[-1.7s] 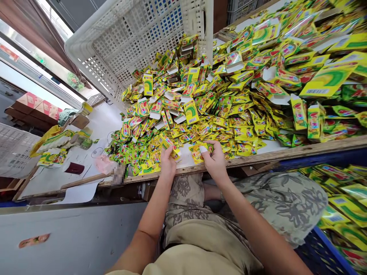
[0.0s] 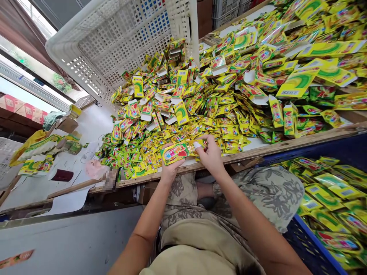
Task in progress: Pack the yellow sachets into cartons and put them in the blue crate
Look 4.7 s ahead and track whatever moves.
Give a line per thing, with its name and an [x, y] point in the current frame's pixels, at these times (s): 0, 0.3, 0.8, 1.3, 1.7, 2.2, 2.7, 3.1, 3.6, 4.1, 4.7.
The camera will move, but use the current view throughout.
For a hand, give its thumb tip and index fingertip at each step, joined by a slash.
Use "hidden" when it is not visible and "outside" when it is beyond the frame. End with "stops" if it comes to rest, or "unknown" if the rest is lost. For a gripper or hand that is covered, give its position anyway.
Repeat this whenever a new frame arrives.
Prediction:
yellow-green printed carton: [175, 153] [177, 154] [181, 154] [185, 154] [183, 151] [182, 150] [184, 150] stops
bunch of yellow sachets: [197, 147] [195, 149] [193, 143] [186, 147] [181, 145] stops
left hand: [185, 160]/[174, 146] [187, 163]/[177, 147] [185, 161]/[182, 146] [191, 161]/[188, 156] [193, 156]/[190, 151] [193, 156]/[190, 150] [197, 156]/[193, 153] stops
right hand: [196, 144]/[198, 140] [194, 143]/[192, 136] [195, 140]/[193, 133] [195, 144]/[186, 144] [189, 142]/[179, 144] [191, 146]/[182, 145] [190, 147]/[186, 145] [191, 143]/[183, 142] [192, 145]/[186, 145] [189, 143]/[183, 142] [191, 141]/[188, 142]

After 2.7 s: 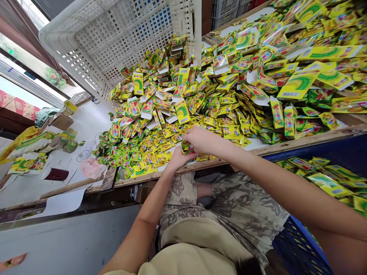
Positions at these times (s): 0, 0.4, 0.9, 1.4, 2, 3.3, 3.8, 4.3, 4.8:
yellow-green printed carton: [187, 149] [186, 147] [187, 148] [186, 148] [187, 148] [187, 151] [178, 151] [180, 161] [183, 159]
small yellow sachet: hidden hidden hidden hidden hidden hidden [198, 134] [185, 137] [186, 155]
left hand: [200, 156]/[195, 152] [198, 155]/[194, 148] [200, 156]/[195, 150] [199, 155]/[194, 151] [199, 155]/[194, 150] [201, 158]/[196, 153] [189, 155]/[185, 148] [189, 166]/[186, 160] [193, 164]/[188, 156]
right hand: [192, 146]/[188, 144] [193, 142]/[185, 141] [195, 144]/[188, 144] [192, 142]/[185, 141] [194, 140]/[190, 141] [196, 149]/[189, 148] [204, 134]/[197, 135] [191, 141]/[186, 139] [194, 156]/[186, 153]

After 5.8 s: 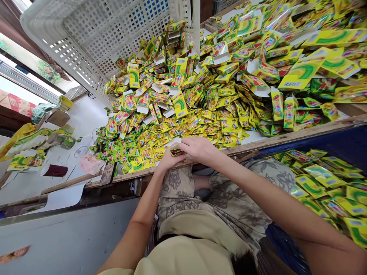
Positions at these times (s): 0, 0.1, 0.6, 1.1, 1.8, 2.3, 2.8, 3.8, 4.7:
left hand: [188, 157]/[184, 150] [188, 156]/[184, 151] [189, 157]/[185, 151] [186, 156]/[188, 154] [190, 158]/[189, 151] [186, 153]/[183, 146] [182, 147]/[179, 140] [177, 140]/[176, 140] [178, 138]/[178, 139]
right hand: [182, 150]/[179, 149] [181, 150]/[181, 151] [188, 145]/[184, 148] [181, 157]/[181, 161] [188, 155]/[181, 155] [181, 150]/[175, 149] [186, 138]/[179, 134] [182, 140]/[182, 141] [181, 139]/[181, 139]

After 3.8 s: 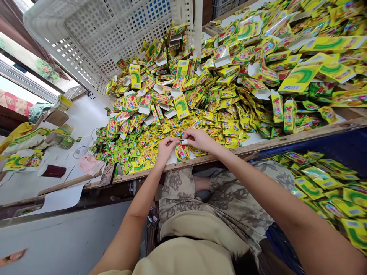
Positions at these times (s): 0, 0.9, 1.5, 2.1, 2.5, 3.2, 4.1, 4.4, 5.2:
yellow-green printed carton: [182, 151] [182, 150] [183, 150] [183, 150] [183, 152] [214, 154] hidden hidden hidden
bunch of green-yellow sachets: hidden hidden hidden hidden hidden hidden hidden [132, 153] [183, 151]
left hand: [179, 141]/[178, 141] [180, 139]/[180, 140] [181, 140]/[181, 140] [180, 140]/[180, 140] [178, 147]/[179, 143] [205, 160]/[198, 141] [145, 150]/[138, 145] [137, 151]/[133, 146] [184, 155]/[181, 153]
right hand: [184, 141]/[184, 142] [183, 140]/[183, 140] [187, 137]/[183, 139] [186, 138]/[185, 141] [186, 144]/[183, 144] [227, 151]/[226, 144] [175, 153]/[168, 147] [178, 151]/[175, 148] [187, 158]/[192, 156]

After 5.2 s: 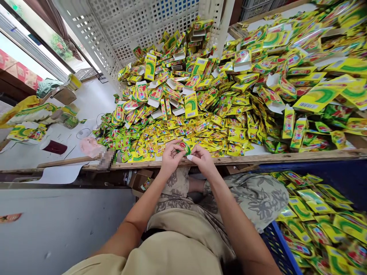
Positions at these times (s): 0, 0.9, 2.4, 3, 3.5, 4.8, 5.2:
bunch of green-yellow sachets: [185, 148] [190, 155] [191, 154] [193, 156] [205, 157] [210, 141] [205, 144]
yellow-green printed carton: [163, 108] [163, 108] [163, 108] [163, 108] [158, 111] [187, 152] [189, 154]
left hand: [185, 152]/[182, 150] [189, 157]/[185, 156] [191, 156]/[189, 154] [190, 155]/[187, 158] [162, 115]/[157, 111] [188, 158]/[185, 143] [192, 159]/[189, 145]
right hand: [188, 156]/[193, 155] [193, 155]/[198, 156] [191, 157]/[198, 159] [189, 158]/[192, 154] [198, 157]/[202, 156] [201, 138]/[206, 139] [194, 143]/[198, 144]

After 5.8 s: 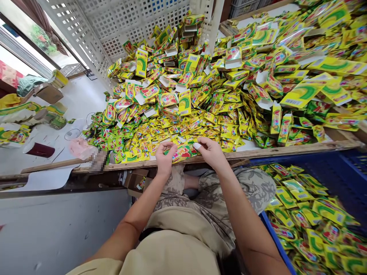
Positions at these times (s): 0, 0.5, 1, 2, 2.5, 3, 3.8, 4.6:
yellow-green printed carton: [182, 153] [184, 154] [185, 152] [179, 143] [177, 144] [178, 145] [178, 148] [178, 149]
left hand: [176, 146]/[173, 145] [181, 148]/[178, 146] [184, 151]/[180, 145] [185, 147]/[182, 141] [183, 147]/[181, 142] [184, 148]/[182, 142] [178, 142]/[177, 140] [175, 144]/[177, 139]
right hand: [192, 145]/[194, 147] [192, 151]/[191, 152] [194, 145]/[194, 145] [185, 136]/[183, 132] [181, 142]/[177, 142] [185, 138]/[182, 134] [184, 143]/[183, 142] [183, 143]/[181, 142]

